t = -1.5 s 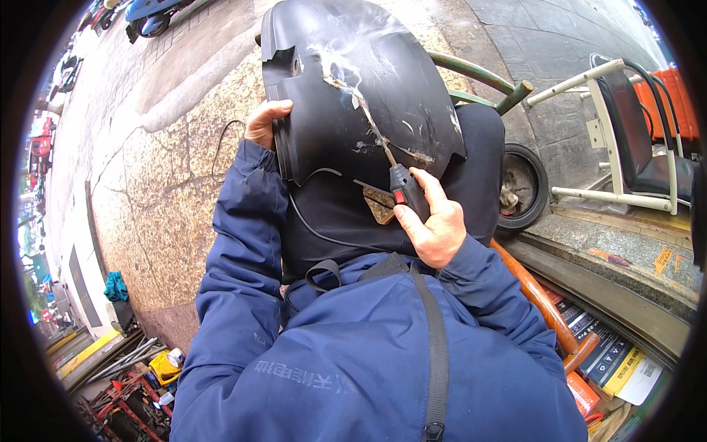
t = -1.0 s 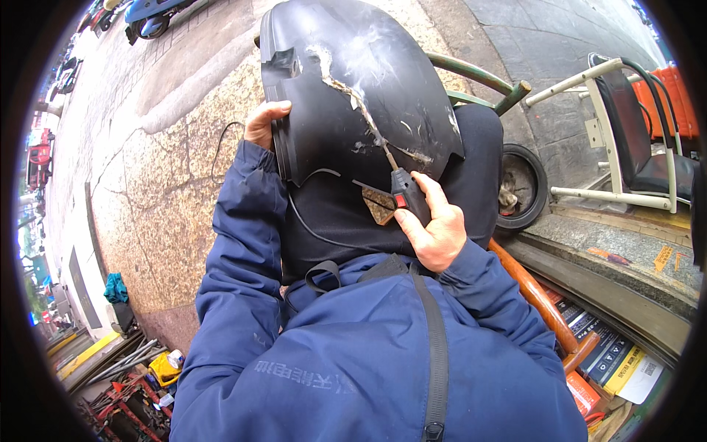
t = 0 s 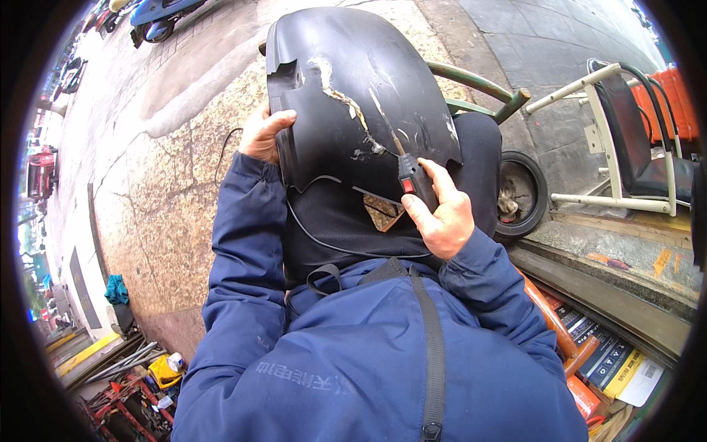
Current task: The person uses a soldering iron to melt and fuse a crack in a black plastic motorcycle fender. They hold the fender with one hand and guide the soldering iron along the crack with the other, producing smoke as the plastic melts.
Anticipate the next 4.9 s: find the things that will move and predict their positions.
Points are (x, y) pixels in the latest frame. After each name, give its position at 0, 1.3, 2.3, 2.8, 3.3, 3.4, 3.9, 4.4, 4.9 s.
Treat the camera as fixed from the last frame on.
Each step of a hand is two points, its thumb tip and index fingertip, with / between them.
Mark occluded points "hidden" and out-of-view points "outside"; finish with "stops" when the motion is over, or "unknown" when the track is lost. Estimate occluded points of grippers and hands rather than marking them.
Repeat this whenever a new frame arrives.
black soldering iron with red switch: (411, 172) (413, 153) (413, 179) (416, 184) (418, 184) (417, 184) (416, 188) (412, 187) (410, 189)
left hand: (288, 113)/(297, 101) (342, 112)/(336, 111) (350, 124)/(340, 128) (353, 124)/(346, 127) (351, 124)/(349, 122) (350, 123)/(350, 120) (301, 119)/(256, 92) (298, 119)/(271, 103) (299, 118)/(300, 109)
right hand: (406, 200)/(421, 162) (404, 174)/(417, 143) (410, 203)/(418, 172) (414, 208)/(422, 179) (416, 208)/(423, 179) (418, 210)/(423, 181) (416, 213)/(421, 187) (410, 213)/(419, 185) (407, 213)/(417, 185)

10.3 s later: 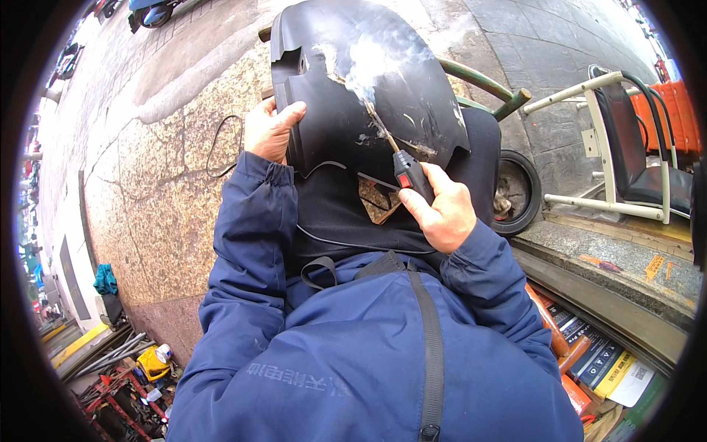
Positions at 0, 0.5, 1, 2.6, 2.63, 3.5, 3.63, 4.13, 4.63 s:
black soldering iron with red switch: hidden (408, 170) (409, 166) (412, 162) (412, 162) (415, 158) stops

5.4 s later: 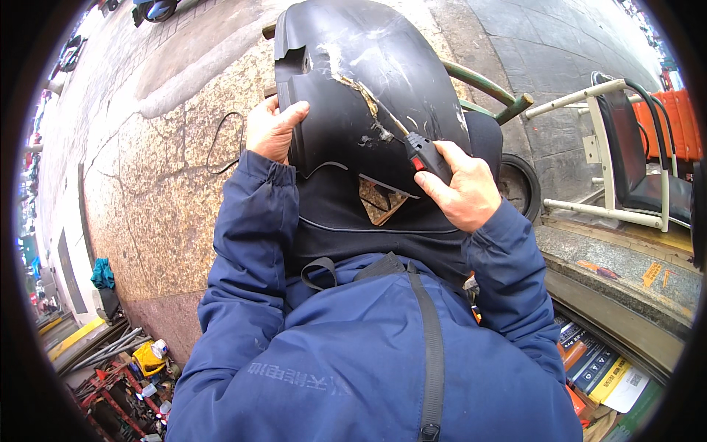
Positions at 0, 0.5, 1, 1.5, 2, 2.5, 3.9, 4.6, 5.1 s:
left hand: (304, 105)/(304, 94) (304, 105)/(303, 94) (303, 105)/(303, 94) (304, 106)/(304, 95) (304, 106)/(304, 95) (304, 106)/(304, 95) (289, 107)/(322, 89) (289, 107)/(321, 94) (289, 107)/(320, 96)

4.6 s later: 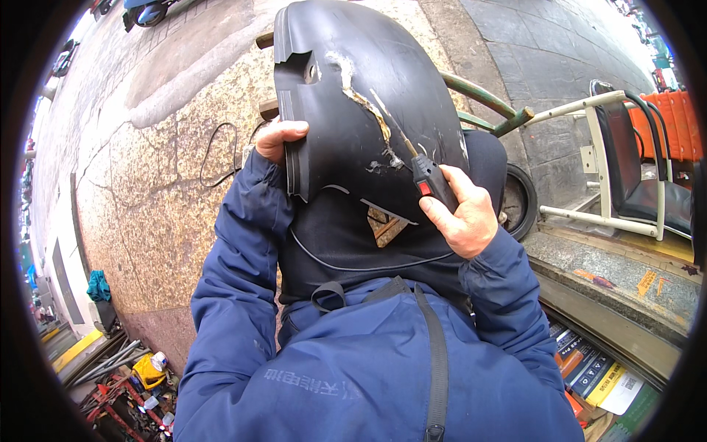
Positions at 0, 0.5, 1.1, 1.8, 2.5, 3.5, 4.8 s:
black soldering iron with red switch: (428, 175) (427, 183) (425, 193) (420, 201) stops
left hand: (289, 129)/(322, 114) (288, 129)/(320, 115) (288, 132)/(317, 114) (284, 127)/(307, 119) (285, 126)/(314, 114) stops
right hand: (423, 202)/(433, 172) (423, 211)/(432, 180) (420, 219)/(432, 187) (413, 227)/(427, 200) stops

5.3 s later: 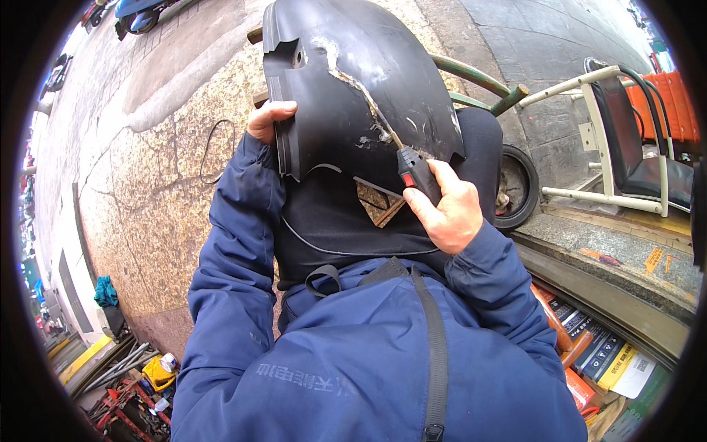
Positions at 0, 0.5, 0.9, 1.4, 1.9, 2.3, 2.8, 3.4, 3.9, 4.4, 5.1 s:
black soldering iron with red switch: (413, 166) (414, 158) (412, 162) (413, 168) (414, 175) (413, 176) (419, 174) (422, 167) (419, 150) (420, 145) (419, 144)
left hand: (279, 113)/(304, 104) (276, 110)/(308, 98) (275, 110)/(309, 97) (278, 114)/(302, 105) (273, 109)/(308, 99) (264, 103)/(305, 96) (264, 106)/(303, 94) (271, 101)/(307, 95) (273, 102)/(313, 86) (263, 107)/(312, 92) (274, 108)/(310, 98)
right hand: (410, 194)/(418, 168) (411, 185)/(422, 157) (410, 189)/(419, 161) (409, 196)/(418, 167) (411, 201)/(421, 173) (410, 202)/(421, 173) (412, 201)/(423, 172) (415, 195)/(426, 162) (416, 179)/(427, 150) (415, 174)/(426, 146) (414, 172)/(424, 146)

